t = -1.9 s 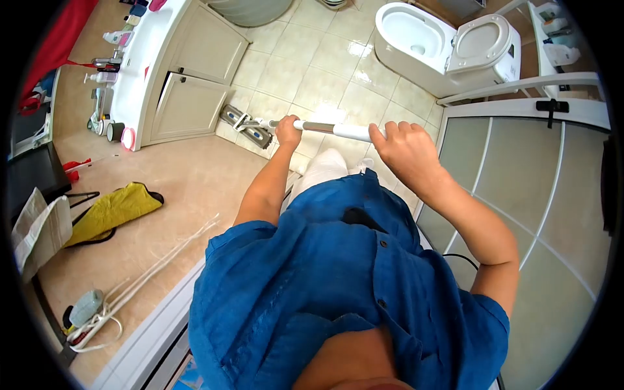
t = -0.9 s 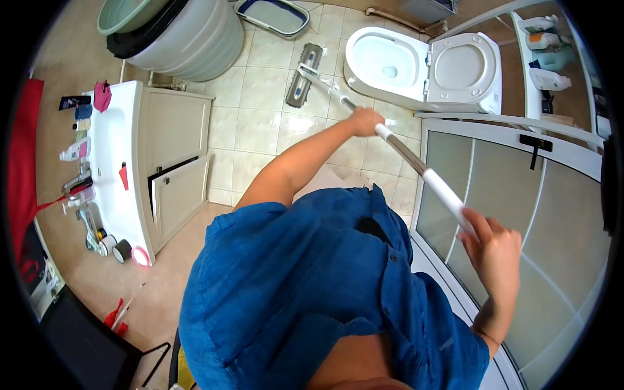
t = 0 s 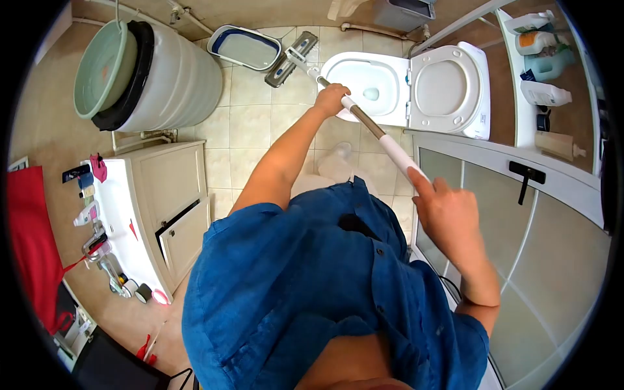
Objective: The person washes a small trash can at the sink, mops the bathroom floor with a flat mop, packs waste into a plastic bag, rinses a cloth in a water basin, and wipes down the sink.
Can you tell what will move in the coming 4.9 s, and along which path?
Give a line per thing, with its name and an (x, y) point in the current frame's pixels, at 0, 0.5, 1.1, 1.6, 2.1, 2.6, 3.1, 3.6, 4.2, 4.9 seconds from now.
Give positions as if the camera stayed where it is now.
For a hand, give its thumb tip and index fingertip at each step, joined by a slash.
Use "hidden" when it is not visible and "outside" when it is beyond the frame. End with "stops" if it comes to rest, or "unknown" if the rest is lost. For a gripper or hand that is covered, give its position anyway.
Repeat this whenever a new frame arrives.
flat mop with white and steel handle: (345, 101) (370, 27) (369, 21) (315, 30) (292, 1) (250, 28) (246, 46) (271, 65) (256, 57) (288, 84)
left hand: (345, 101)/(347, 96) (411, 71)/(410, 66) (389, 54)/(389, 53) (325, 52)/(324, 49) (346, 36)/(342, 31) (296, 62)/(293, 58) (286, 74)/(287, 70) (304, 99)/(302, 96) (288, 91)/(286, 88) (310, 121)/(309, 116)
right hand: (423, 197)/(416, 172) (561, 129)/(552, 100) (455, 36)/(443, 9) (389, 69)/(388, 55) (579, 156)/(563, 137) (415, 120)/(416, 93) (325, 109)/(330, 88) (392, 190)/(400, 165) (340, 146)/(345, 119) (395, 211)/(400, 197)

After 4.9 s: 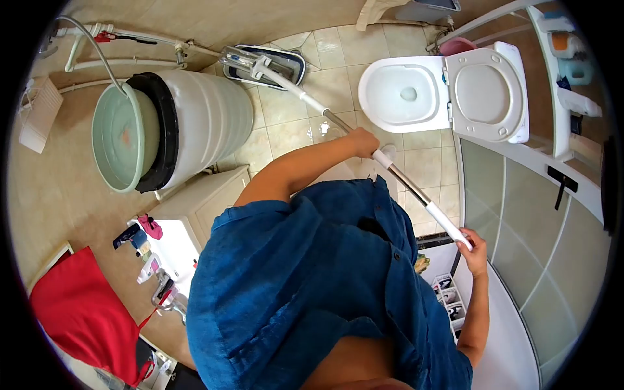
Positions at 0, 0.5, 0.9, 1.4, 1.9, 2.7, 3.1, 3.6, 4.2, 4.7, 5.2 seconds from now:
flat mop with white and steel handle: (343, 127) (369, 136) (404, 128) (356, 110) (349, 125) (353, 126) (389, 177) (420, 194) (415, 184) (390, 160) (369, 146)
left hand: (371, 159)/(367, 153) (409, 183)/(406, 176) (463, 192)/(464, 184) (394, 144)/(392, 137) (327, 87)/(322, 92) (347, 100)/(346, 104) (375, 139)/(373, 145) (413, 165)/(411, 170) (407, 156)/(408, 158) (409, 164)/(408, 166) (390, 144)/(388, 144)
right hand: (458, 244)/(461, 231) (491, 269)/(496, 258) (554, 281)/(555, 271) (507, 255)/(506, 239) (480, 286)/(479, 255) (501, 260)/(491, 233) (519, 280)/(511, 266) (521, 290)/(519, 271) (518, 290)/(521, 269) (425, 215)/(433, 212) (426, 222)/(437, 212)

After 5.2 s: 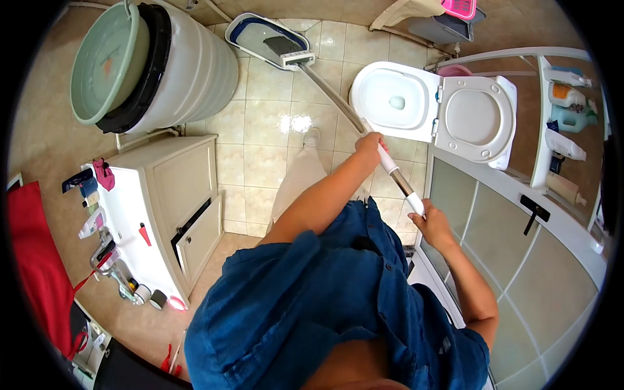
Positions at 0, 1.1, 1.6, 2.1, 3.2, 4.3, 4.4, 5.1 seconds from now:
flat mop with white and steel handle: (363, 130) (363, 110) (367, 96) (417, 96) outside outside stops
left hand: (381, 135)/(379, 135) (345, 64)/(341, 65) (345, 46)/(343, 50) (394, 68)/(385, 65) (276, 78)/(276, 73) (158, 205)/(155, 208) (146, 201)/(141, 202) (137, 198)/(138, 198)
right hand: (411, 215)/(422, 208) (422, 311)/(440, 303) (430, 311)/(450, 296) (520, 247)/(533, 212) unknown

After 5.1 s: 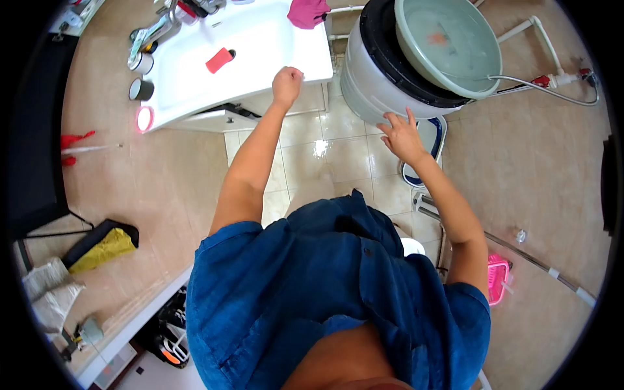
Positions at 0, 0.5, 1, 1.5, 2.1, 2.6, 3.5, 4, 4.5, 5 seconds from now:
pink cloth with black trim: (308, 12) (308, 12) (307, 8) (313, 49) stops
small cream bottle with black cap: outside outside outside outside outside (280, 25) (268, 55) (243, 39) stops
left hand: (300, 76)/(299, 77) (255, 70)/(255, 72) (251, 26)/(252, 27) (254, 16)/(255, 17) (250, 29)/(251, 29) (256, 10)/(256, 13) outside outside (288, 4)/outside outside
right hand: (385, 140)/(380, 129) (369, 112)/(365, 97) (301, 23)/(296, 6) (297, 26)/(295, 16) outside (280, 16)/(277, 12) (269, 44)/(267, 42) outside outside outside

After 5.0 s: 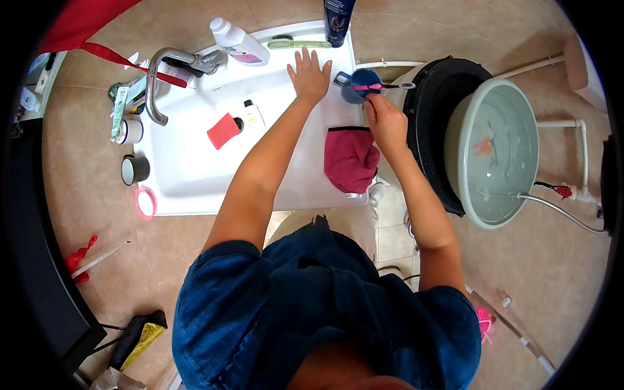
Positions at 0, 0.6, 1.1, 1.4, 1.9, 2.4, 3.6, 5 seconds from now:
blue mug holding a pink toothbrush: (363, 85) (389, 103) (388, 106) (390, 108) (375, 102) (370, 92) (337, 53) (337, 53)
light green hairbrush: (296, 43) (296, 43) (296, 43) (296, 43) (296, 43) (296, 43) (292, 46) (343, 84)
left hand: (329, 64)/(312, 52) (329, 77)/(318, 60) (339, 80)/(328, 60) (306, 61)/(285, 49) (344, 84)/(334, 65) (315, 68)/(298, 52) (307, 88)/(297, 63) (311, 85)/(304, 65)
right hand: (367, 105)/(370, 100) (394, 121)/(397, 117) (394, 124)/(396, 120) (396, 126)/(398, 122) (383, 120)/(385, 116) (378, 110)/(380, 106) (300, 45)/(303, 43) (350, 93)/(344, 94)

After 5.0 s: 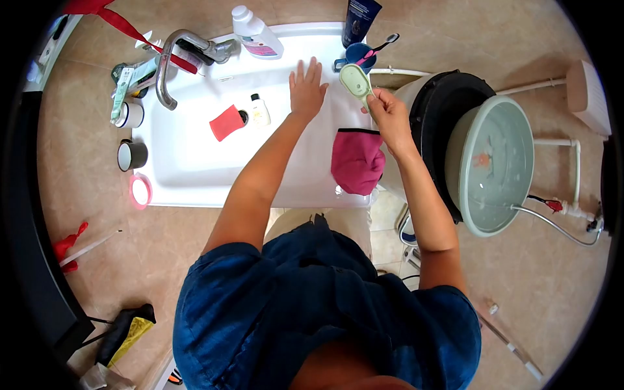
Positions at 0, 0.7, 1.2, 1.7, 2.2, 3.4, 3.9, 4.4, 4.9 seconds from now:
pink cloth with black trim: (357, 161) (357, 161) (357, 161) (357, 161) (356, 167) (333, 196) stops
light green hairbrush: (361, 87) (356, 82) (309, 46) (319, 46) (326, 51) stops
left hand: (324, 85)/(319, 64) (336, 101)/(325, 86) (328, 127)/(328, 121) (319, 117)/(319, 118) (251, 132)/(254, 130) (244, 293)/(246, 289) (252, 344)/(254, 338) (264, 377)/(262, 373) (245, 385)/(241, 376)
right hand: (369, 96)/(362, 97) (363, 98)/(359, 93) (317, 41)/(314, 36) (312, 39)/(313, 30) (345, 189)/(341, 162) (325, 205)/(310, 192) (263, 341)/(256, 339) (266, 379)/(263, 377) (233, 378)/(236, 376)

